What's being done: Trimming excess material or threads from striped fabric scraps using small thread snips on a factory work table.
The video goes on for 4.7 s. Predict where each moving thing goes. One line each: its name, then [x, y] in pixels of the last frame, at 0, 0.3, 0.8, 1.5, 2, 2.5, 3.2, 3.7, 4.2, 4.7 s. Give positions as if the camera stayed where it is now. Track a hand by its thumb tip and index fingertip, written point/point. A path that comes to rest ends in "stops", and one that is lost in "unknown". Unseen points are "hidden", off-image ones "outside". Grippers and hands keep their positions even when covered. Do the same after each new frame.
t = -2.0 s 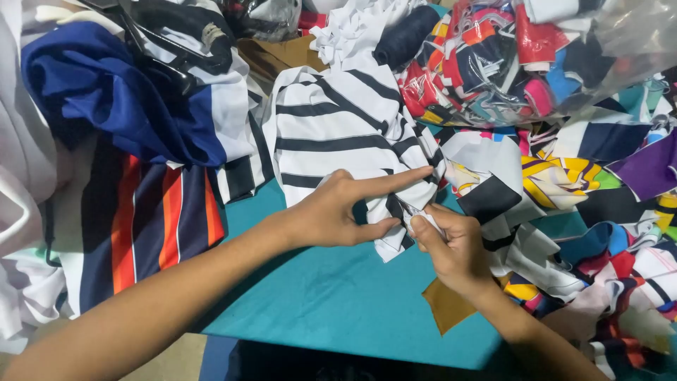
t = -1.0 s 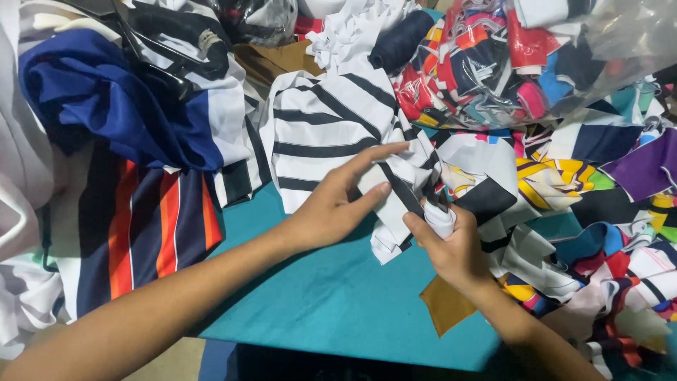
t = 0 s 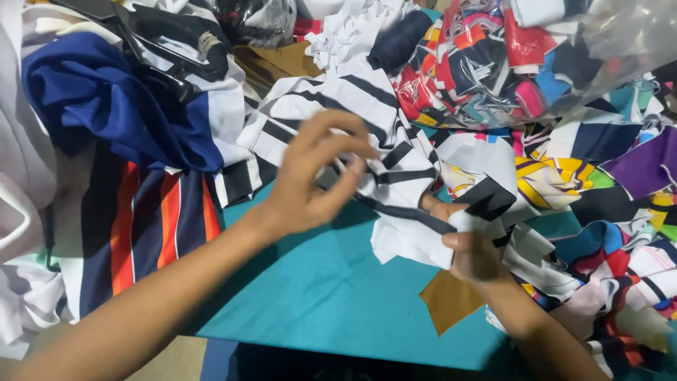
white-handled thread snips: [473, 218] [442, 251] [488, 207] [457, 235] [449, 228] [524, 172] [425, 219] [427, 209] [451, 197] [451, 204]
left hand: [362, 157]/[375, 156] [399, 240]/[409, 232] [370, 260]/[386, 182] [399, 232]/[425, 194] [391, 224]/[387, 238] [382, 238]/[379, 249] [369, 231]/[371, 214] [385, 228]/[386, 227] [402, 235]/[394, 220] [387, 214]/[384, 218]
right hand: [445, 242]/[451, 238] [416, 274]/[434, 270] [455, 223]/[465, 236] [439, 269]/[447, 261] [422, 249]/[444, 250] [500, 163]/[477, 176] [394, 223]/[398, 239] [402, 217]/[407, 236] [409, 212]/[428, 210] [401, 209]/[429, 219]

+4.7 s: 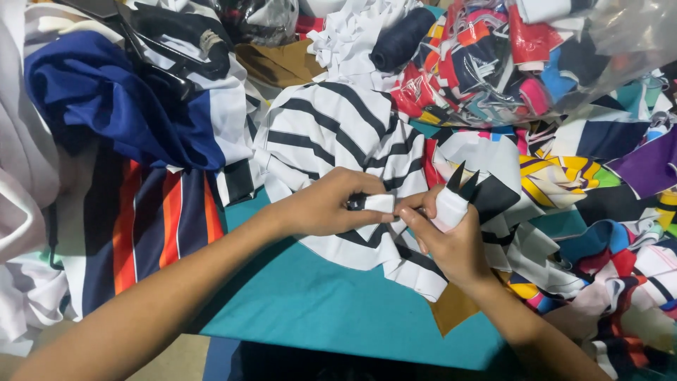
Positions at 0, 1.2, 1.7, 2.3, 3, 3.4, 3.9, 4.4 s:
white fabric with black stripes: [347, 159] [335, 162] [334, 161] [335, 162] [334, 163] [334, 159] [352, 158] [362, 139]
white-handled thread snips: [453, 204] [448, 216] [438, 217] [438, 221] [421, 212] [449, 193] [480, 185] [470, 187]
left hand: [388, 214]/[385, 219] [384, 211]/[401, 228] [386, 231]/[403, 217] [376, 228]/[398, 206] [397, 232]/[404, 183] [418, 232]/[400, 204] [410, 240]/[401, 212] [389, 157]/[365, 148]
right hand: [403, 209]/[431, 220] [411, 230]/[431, 236] [416, 225]/[422, 221] [414, 228]/[413, 221] [390, 208]/[395, 211] [424, 185]/[427, 204] [457, 174]/[454, 198] [454, 170]/[447, 191]

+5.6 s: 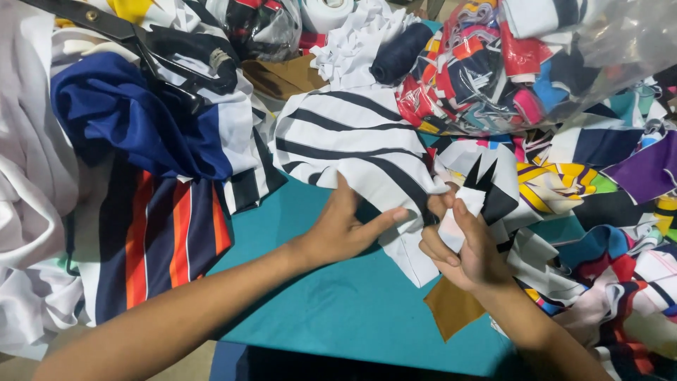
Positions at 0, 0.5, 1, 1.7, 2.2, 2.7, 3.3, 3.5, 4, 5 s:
white-handled thread snips: [467, 205] [466, 201] [428, 220] [413, 224] [417, 230] stops
left hand: [401, 210]/[387, 165] [377, 188]/[353, 177] [386, 177]/[389, 158] [389, 199]/[393, 159] [393, 215]/[401, 167] [394, 217]/[402, 167] [395, 217]/[401, 166] [395, 215]/[402, 165] [397, 218]/[404, 167] [399, 220]/[404, 168]
right hand: [454, 200]/[437, 198] [453, 199]/[447, 196] [410, 220]/[397, 219] [421, 208]/[399, 243] [416, 223]/[386, 215] [415, 218]/[392, 227] [413, 219]/[394, 233] [412, 218]/[392, 229] [413, 222]/[387, 216] [415, 221]/[391, 215]

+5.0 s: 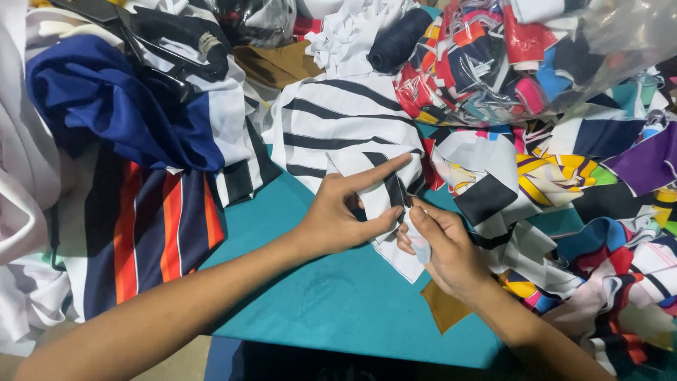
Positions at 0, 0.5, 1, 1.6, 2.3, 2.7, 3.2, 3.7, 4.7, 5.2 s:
right hand: [414, 214]/[389, 207] [413, 214]/[392, 198] [413, 214]/[389, 205] [416, 212]/[392, 199] [415, 212]/[391, 216] [415, 210]/[397, 225] [415, 210]/[401, 231] [414, 210]/[393, 218] [415, 208]/[398, 225] [415, 209]/[394, 219]

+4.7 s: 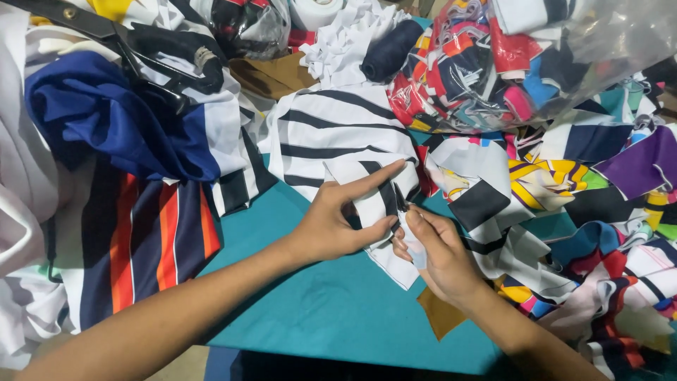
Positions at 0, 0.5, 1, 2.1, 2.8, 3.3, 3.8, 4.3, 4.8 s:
right hand: [409, 215]/[393, 232] [409, 216]/[389, 226] [406, 217]/[381, 218] [408, 213]/[402, 238] [409, 213]/[392, 229] [409, 214]/[387, 221] [407, 214]/[409, 240] stops

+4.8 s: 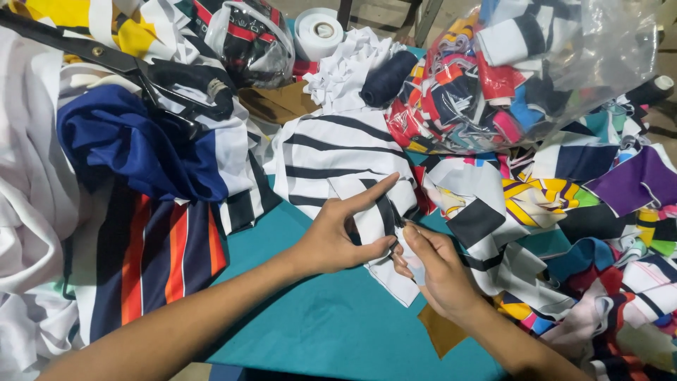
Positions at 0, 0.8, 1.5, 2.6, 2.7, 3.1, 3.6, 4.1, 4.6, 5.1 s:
left hand: [392, 239]/[399, 173] [392, 240]/[399, 175] [392, 241]/[401, 177] [394, 246]/[404, 181] [395, 245]/[403, 181] [392, 246]/[403, 181] [391, 245]/[402, 180] [389, 247]/[402, 182] [392, 242]/[399, 176] [379, 202]/[381, 173]
right hand: [405, 229]/[404, 256] [407, 227]/[408, 256] [407, 229]/[408, 257] [409, 228]/[412, 254] [408, 228]/[414, 255] [407, 229]/[414, 255] [407, 228]/[412, 255] [406, 229]/[410, 254] [406, 229]/[412, 256] [419, 224]/[392, 228]

